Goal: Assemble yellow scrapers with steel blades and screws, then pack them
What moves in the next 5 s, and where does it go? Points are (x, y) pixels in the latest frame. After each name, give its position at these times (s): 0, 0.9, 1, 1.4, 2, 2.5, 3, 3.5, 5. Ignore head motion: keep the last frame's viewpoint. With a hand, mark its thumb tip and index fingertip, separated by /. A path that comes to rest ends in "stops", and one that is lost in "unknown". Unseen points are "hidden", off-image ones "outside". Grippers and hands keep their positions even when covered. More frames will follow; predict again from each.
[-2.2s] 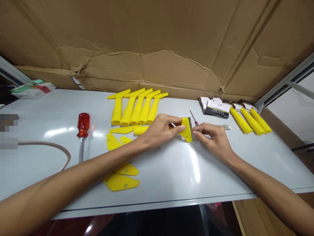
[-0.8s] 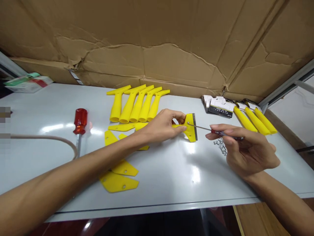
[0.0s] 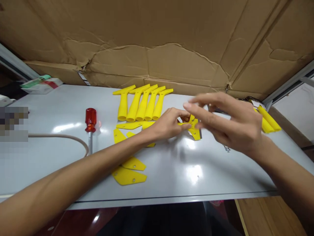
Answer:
yellow scraper with steel blade: (193, 128) (193, 124) (193, 127) (192, 117) (194, 127) (195, 145) (197, 148) (194, 160) (192, 161)
left hand: (191, 125)/(191, 128) (191, 123)/(191, 123) (190, 123)/(191, 124) (188, 123)/(186, 126) (192, 124)/(191, 127) (192, 146)/(197, 141) (192, 150)/(196, 152) (190, 160)/(179, 164) (190, 160)/(176, 165)
right hand: (200, 119)/(187, 117) (203, 117)/(188, 113) (202, 119)/(189, 118) (198, 127)/(190, 128) (214, 106)/(207, 107) (192, 125)/(190, 128) (201, 132)/(200, 134) (198, 156)/(193, 156) (195, 157)/(193, 161)

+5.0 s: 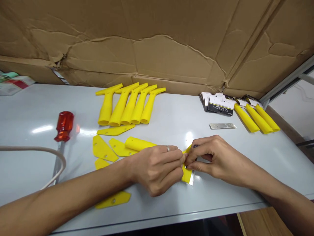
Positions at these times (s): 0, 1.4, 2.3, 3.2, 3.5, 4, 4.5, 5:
yellow scraper with steel blade: (185, 172) (184, 131) stops
small thin screwdriver: hidden (214, 121) (188, 114) (187, 105) (186, 108) (190, 110) (188, 106) (187, 109)
left hand: (183, 171)/(167, 178) (184, 126)/(182, 128) (182, 125)/(181, 128) (186, 129)/(180, 128) (186, 130)/(179, 128) (187, 131)/(182, 131) (186, 131)/(182, 130) (185, 131)/(179, 129)
right hand: (188, 167)/(187, 172) (220, 121)/(220, 119) (184, 117)/(171, 106) (184, 98)/(178, 85) (181, 102)/(170, 88) (183, 100)/(176, 88) (187, 100)/(174, 88) (190, 100)/(176, 103)

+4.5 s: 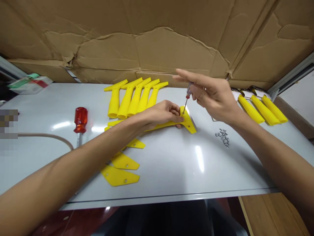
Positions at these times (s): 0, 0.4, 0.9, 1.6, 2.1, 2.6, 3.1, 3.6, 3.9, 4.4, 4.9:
yellow scraper with steel blade: (186, 121) (186, 121) (186, 121) (187, 119) (191, 110) (191, 109) (186, 118) stops
small thin screwdriver: (188, 96) (187, 99) (187, 105) (217, 87) (218, 120) (218, 126) (234, 111) (232, 111) (231, 112) (239, 107) (234, 109)
left hand: (188, 122)/(184, 121) (187, 122)/(181, 121) (184, 122)/(179, 121) (185, 121)/(185, 117) (191, 112)/(189, 108) (192, 111)/(190, 107) (185, 119)/(184, 119) stops
right hand: (186, 90)/(174, 79) (189, 90)/(176, 93) (186, 98)/(201, 106) (229, 82)/(231, 85) (204, 117)/(207, 125) (203, 117)/(206, 124) (229, 98)/(228, 101) (228, 101)/(225, 104) (226, 101)/(225, 104) (235, 95)/(235, 96) (232, 98)/(230, 99)

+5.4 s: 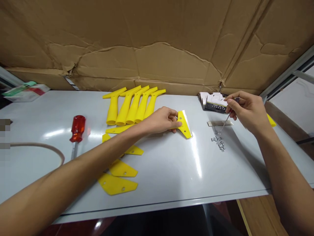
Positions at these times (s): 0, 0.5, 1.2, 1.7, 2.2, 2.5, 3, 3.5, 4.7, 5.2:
yellow scraper with steel blade: (183, 125) (183, 124) (184, 124) (183, 125) (183, 125) (183, 125) (183, 125) (186, 124) (183, 117) (147, 129)
small thin screwdriver: (230, 114) (232, 112) (231, 124) (231, 126) (227, 125) (212, 139) (182, 165) (206, 117) (213, 126) (213, 122)
small steel screw: hidden hidden hidden hidden (203, 138) (203, 138) (198, 135) (191, 131) hidden hidden
left hand: (183, 126)/(181, 126) (183, 125)/(181, 126) (183, 126)/(180, 126) (183, 126)/(182, 126) (182, 126)/(180, 125) (183, 126)/(183, 125) (183, 125)/(181, 125) (186, 125)/(184, 125) (193, 123)/(185, 119) (177, 142)/(169, 148)
right hand: (226, 101)/(226, 103) (229, 101)/(227, 103) (223, 130)/(222, 130) (221, 131)/(218, 133) (212, 129)/(210, 132) (199, 137)/(193, 141) (167, 169)/(168, 177) (195, 128)/(192, 132) (204, 123)/(194, 118) (219, 107)/(215, 113)

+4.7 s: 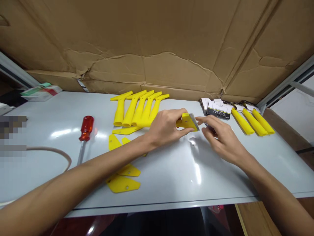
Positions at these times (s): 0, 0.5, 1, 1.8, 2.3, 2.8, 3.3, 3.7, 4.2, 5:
yellow scraper with steel blade: (185, 122) (152, 132) (155, 135) (153, 135) (153, 136) (155, 134) (158, 115) (151, 119) (154, 124) (160, 142)
small thin screwdriver: (213, 131) (213, 128) (210, 147) hidden hidden (234, 117) (225, 113) (210, 126) (203, 110) (186, 107)
small steel screw: hidden hidden hidden hidden hidden hidden hidden (173, 112) (174, 98) (184, 128)
left hand: (195, 128)/(188, 124) (179, 144)/(172, 150) (177, 152)/(168, 156) (178, 154)/(166, 159) (177, 156)/(166, 160) (179, 147)/(181, 148) (174, 117)/(170, 118) (174, 113)/(163, 115) (173, 105)/(163, 113) (185, 128)/(183, 128)
right hand: (205, 128)/(196, 123) (220, 114)/(216, 119) (195, 144)/(193, 147) (186, 146)/(184, 148) (186, 148)/(184, 150) (245, 113)/(249, 103) (249, 116)/(248, 109) (218, 137)/(226, 127) (205, 123)/(201, 114) (172, 103)/(173, 100)

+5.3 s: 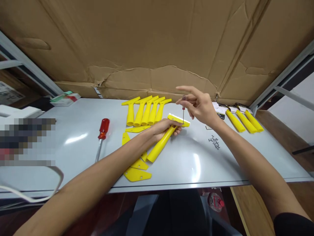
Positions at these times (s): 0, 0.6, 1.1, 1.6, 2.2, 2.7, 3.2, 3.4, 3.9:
small thin screwdriver: (184, 107) (184, 109) (182, 105) (184, 107) (182, 108) (182, 108) (188, 112) stops
small steel screw: (183, 124) (181, 122) (180, 121) (178, 121) (178, 122) (177, 121) (180, 123) (181, 125) (179, 121)
right hand: (181, 103)/(175, 94) (181, 103)/(187, 103) (181, 103)/(180, 95) (182, 103)/(182, 95) (180, 105)/(182, 97) (182, 104)/(175, 94) (187, 109)/(189, 110) (190, 109)/(194, 110) (189, 111)/(187, 113)

